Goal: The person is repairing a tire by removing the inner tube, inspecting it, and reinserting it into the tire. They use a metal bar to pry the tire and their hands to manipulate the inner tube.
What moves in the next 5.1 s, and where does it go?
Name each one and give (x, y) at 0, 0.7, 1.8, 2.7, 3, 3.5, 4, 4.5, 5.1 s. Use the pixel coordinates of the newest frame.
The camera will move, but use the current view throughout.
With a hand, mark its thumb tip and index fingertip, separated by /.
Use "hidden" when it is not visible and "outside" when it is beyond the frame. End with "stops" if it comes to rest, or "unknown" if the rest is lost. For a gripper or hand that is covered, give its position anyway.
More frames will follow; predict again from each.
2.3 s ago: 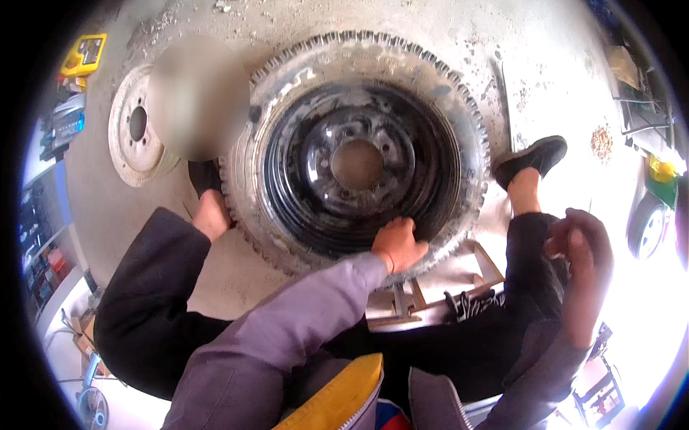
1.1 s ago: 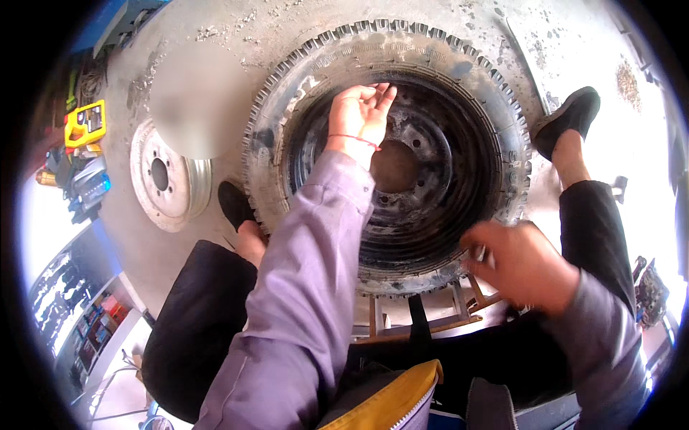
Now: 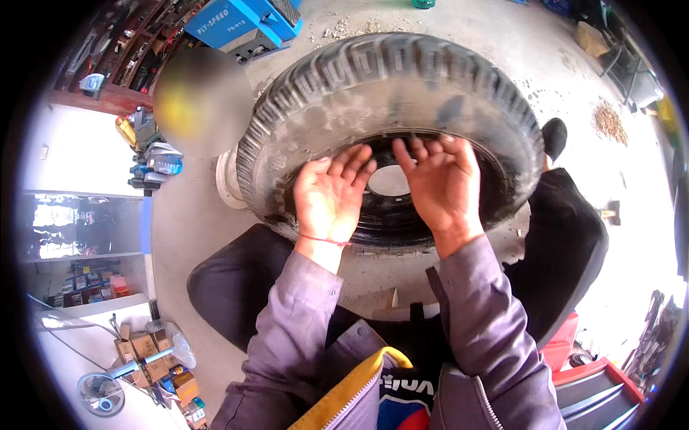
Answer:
dusty tire on black rim: (388, 145) (367, 164) (404, 195) (406, 196) (403, 191) (402, 194) (402, 200) (400, 192) (399, 186)
left hand: (334, 164)/(345, 151) (369, 196)/(369, 159) (400, 238)/(400, 231) (432, 176)/(431, 178) (459, 181)/(456, 181) (466, 185)/(466, 183) (481, 167)/(478, 166) (452, 180)/(451, 171) (440, 167)/(438, 168)
right hand: (446, 139)/(439, 134) (430, 131)/(424, 130) (455, 155)/(445, 152) (519, 118)/(514, 124) (487, 188)/(482, 190) (489, 188)/(486, 186) (440, 152)/(430, 148) (447, 166)/(450, 166) (443, 163)/(438, 163)

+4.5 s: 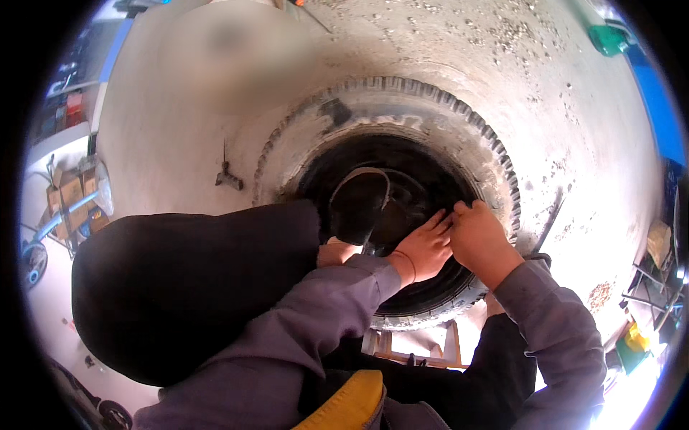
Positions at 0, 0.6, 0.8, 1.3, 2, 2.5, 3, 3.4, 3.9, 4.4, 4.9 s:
dusty tire on black rim: (388, 204) (391, 204) (388, 203) (414, 218) (408, 206) (422, 213) (411, 213) (409, 214) (406, 214) (401, 207) (401, 201)
left hand: (448, 251)/(456, 237) (451, 225)/(449, 218) (459, 219)/(443, 214) (446, 199)/(445, 200) (453, 197)/(462, 197) (455, 198)/(461, 196) (454, 192)/(455, 191) (446, 189)/(454, 189) (447, 190)/(454, 187) (463, 196)/(466, 191) (468, 199)/(472, 195)
right hand: (458, 232)/(462, 231) (458, 232)/(453, 221) (466, 237)/(464, 233) (465, 239)/(464, 238) (439, 233)/(476, 222) (435, 242)/(464, 227) (445, 237)/(472, 227) (438, 249)/(456, 237) (437, 230)/(458, 221) (447, 210)/(456, 201) (452, 218)/(464, 205)

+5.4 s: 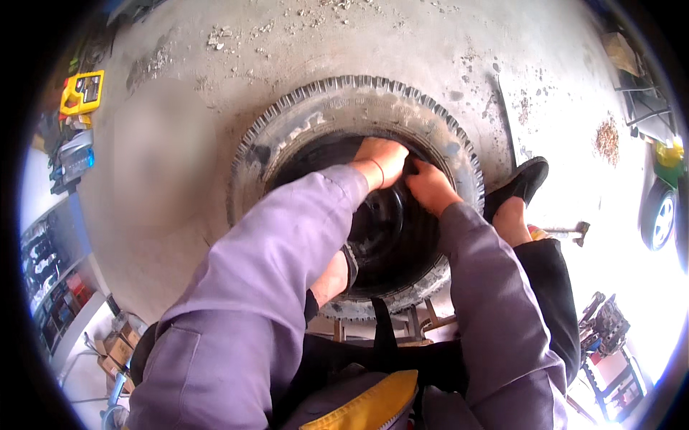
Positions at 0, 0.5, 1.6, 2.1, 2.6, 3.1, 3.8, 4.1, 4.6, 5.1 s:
dusty tire on black rim: (357, 198) (361, 198) (365, 196) (376, 194) (374, 196) (365, 196) stops
left hand: (396, 157)/(402, 151) (396, 160)/(402, 153) (398, 181)/(397, 167) (403, 180)/(401, 176) (397, 178)/(392, 177) (386, 167)/(397, 156) (424, 174)/(424, 164) (417, 171)/(415, 157) (421, 172)/(422, 162) (377, 174)/(385, 161)
right hand: (410, 178)/(412, 158) (401, 192)/(417, 169) (434, 180)/(432, 169) (428, 185)/(433, 175) (428, 179)/(428, 174) (437, 186)/(433, 171) stops

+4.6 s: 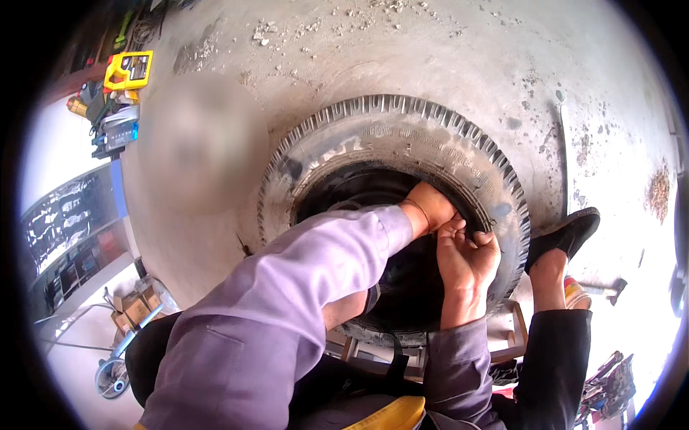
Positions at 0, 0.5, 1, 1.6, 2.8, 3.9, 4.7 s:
left hand: (464, 206)/(468, 193) (415, 203)/(427, 189) (437, 176)/(489, 157) (465, 185)/(495, 169) (466, 187)/(499, 176) (417, 257)/(442, 242) (400, 231)/(408, 222)
right hand: (479, 232)/(481, 214) (478, 231)/(479, 211) (457, 228)/(464, 209) (419, 229)/(449, 203) (431, 211)/(442, 212) (450, 208)/(460, 194) (454, 211)/(458, 191)

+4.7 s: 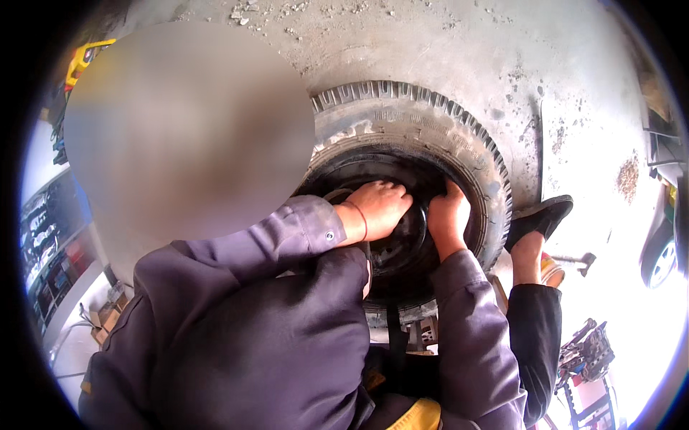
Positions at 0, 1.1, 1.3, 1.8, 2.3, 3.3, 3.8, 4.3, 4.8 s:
dusty tire on black rim: (388, 204) (389, 203) (383, 205) (406, 212) (417, 209) (389, 213) (394, 215) (387, 215) (388, 216)
long metal pry bar: (545, 161) (545, 161) (545, 161) (545, 161) (540, 187) (336, 271) (352, 291) (366, 287) (369, 278)
left hand: (395, 214)/(403, 205) (403, 197)/(428, 166) (399, 195)/(422, 164) (477, 172)/(499, 160) (539, 140)/(539, 140) (272, 236)/(287, 194) (346, 284)/(349, 275) (362, 291)/(370, 265) (376, 277)/(374, 282)
right hand: (445, 193)/(446, 174) (438, 193)/(441, 179) (431, 191)/(437, 178) (428, 192)/(433, 184) (415, 196)/(408, 194) (416, 180)/(421, 164) (421, 182)/(431, 164) (413, 179)/(426, 160) (413, 179)/(426, 160)

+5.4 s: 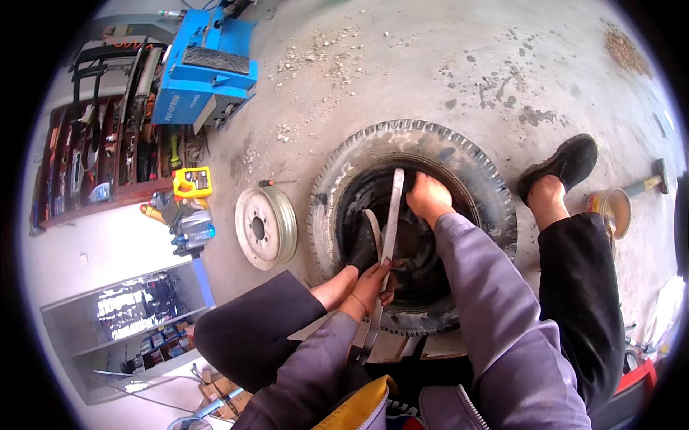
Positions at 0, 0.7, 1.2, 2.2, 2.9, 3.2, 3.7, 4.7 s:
dusty tire on black rim: (412, 227) (413, 225) (417, 226) (413, 222) (405, 224) (407, 222) (403, 222) (397, 216)
long metal pry bar: (386, 258) (328, 232) (309, 109) (303, 229) (352, 245) (293, 246) (297, 208) (297, 208)
left hand: (388, 261)/(400, 264) (330, 194)/(362, 189) (333, 121)/(357, 122) (328, 241)/(333, 217) (342, 280)/(337, 277) (300, 294)/(299, 296) (293, 223)/(289, 217) (393, 176)/(392, 172)
right hand: (413, 191)/(420, 173) (413, 186)/(421, 172) (421, 178)/(423, 174) (428, 187)/(436, 167) (425, 193)/(433, 170) (431, 189)/(437, 167) (427, 195)/(434, 176) (424, 187)/(435, 185)

